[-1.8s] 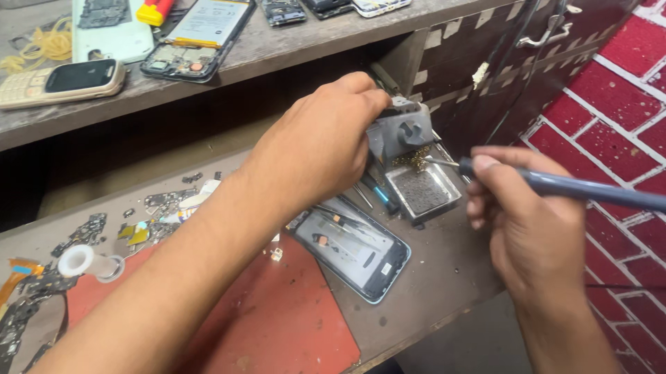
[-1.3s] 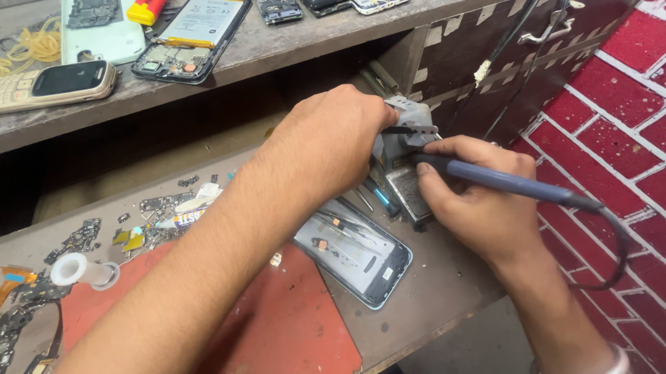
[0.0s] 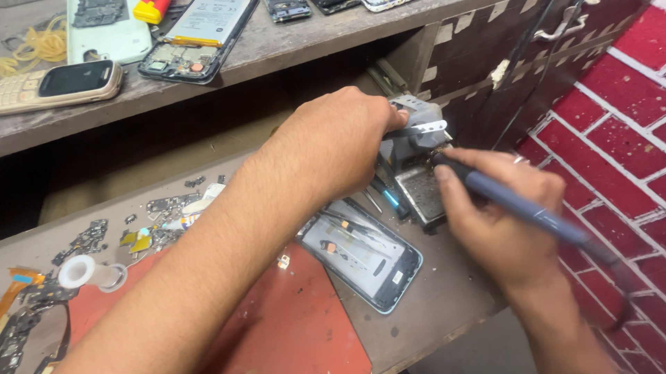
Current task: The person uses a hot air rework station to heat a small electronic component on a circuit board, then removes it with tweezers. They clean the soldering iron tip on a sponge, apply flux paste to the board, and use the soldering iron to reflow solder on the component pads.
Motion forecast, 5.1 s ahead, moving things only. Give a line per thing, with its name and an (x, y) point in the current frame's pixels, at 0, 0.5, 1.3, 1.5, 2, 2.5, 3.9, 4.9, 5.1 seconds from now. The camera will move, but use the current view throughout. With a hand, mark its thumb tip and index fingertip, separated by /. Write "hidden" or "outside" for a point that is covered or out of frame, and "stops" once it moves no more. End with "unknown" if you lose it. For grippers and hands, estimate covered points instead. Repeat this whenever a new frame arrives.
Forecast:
blue-handled soldering iron: (497, 194) (507, 192) (508, 190) (500, 184) (523, 182) (492, 196) (457, 230) (361, 300) (366, 299)
dark metal tweezers with perforated end: (403, 132) (400, 132) (400, 133) (400, 131) (400, 133) (399, 132) (186, 205) (182, 247) (182, 246)
left hand: (355, 155)/(407, 122) (350, 153)/(404, 122) (351, 152)/(404, 123) (350, 152)/(404, 121) (348, 152)/(407, 122) (351, 153)/(406, 125) (180, 233)/(205, 209) (197, 266)/(194, 250) (198, 266)/(194, 249)
right hand: (445, 166)/(449, 143) (446, 178)/(447, 162) (448, 171)/(449, 151) (443, 170)/(444, 152) (457, 169)/(454, 156) (442, 174)/(443, 155) (420, 220)/(398, 216) (302, 301)/(306, 275) (306, 304)/(311, 276)

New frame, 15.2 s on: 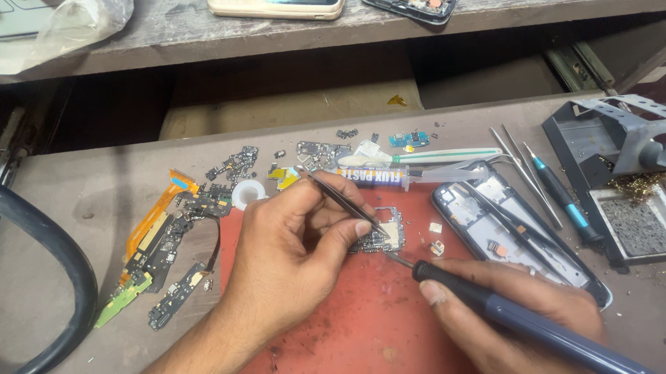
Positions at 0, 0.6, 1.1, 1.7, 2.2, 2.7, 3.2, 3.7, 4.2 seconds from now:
blue-handled soldering iron: (514, 319) (520, 315) (518, 318) (540, 321) (598, 273) (597, 278) (525, 313) (518, 314) (512, 320)
dark metal tweezers with perforated end: (342, 202) (343, 201) (344, 201) (342, 201) (331, 194) (313, 179) (333, 193) (339, 197) (338, 198)
left hand: (358, 224)/(360, 208) (358, 223)/(360, 208) (359, 224)/(361, 209) (358, 223)/(358, 209) (357, 220)/(354, 189) (340, 202)/(334, 176) (347, 218)/(345, 204) (353, 219)/(353, 204) (352, 220)/(354, 204)
right hand: (437, 295)/(444, 267) (442, 291)/(449, 263) (440, 294)/(446, 266) (457, 292)/(464, 265) (551, 243)/(510, 251) (531, 244)/(507, 235) (442, 284)/(450, 262) (437, 290)/(447, 272) (432, 292)/(441, 269)

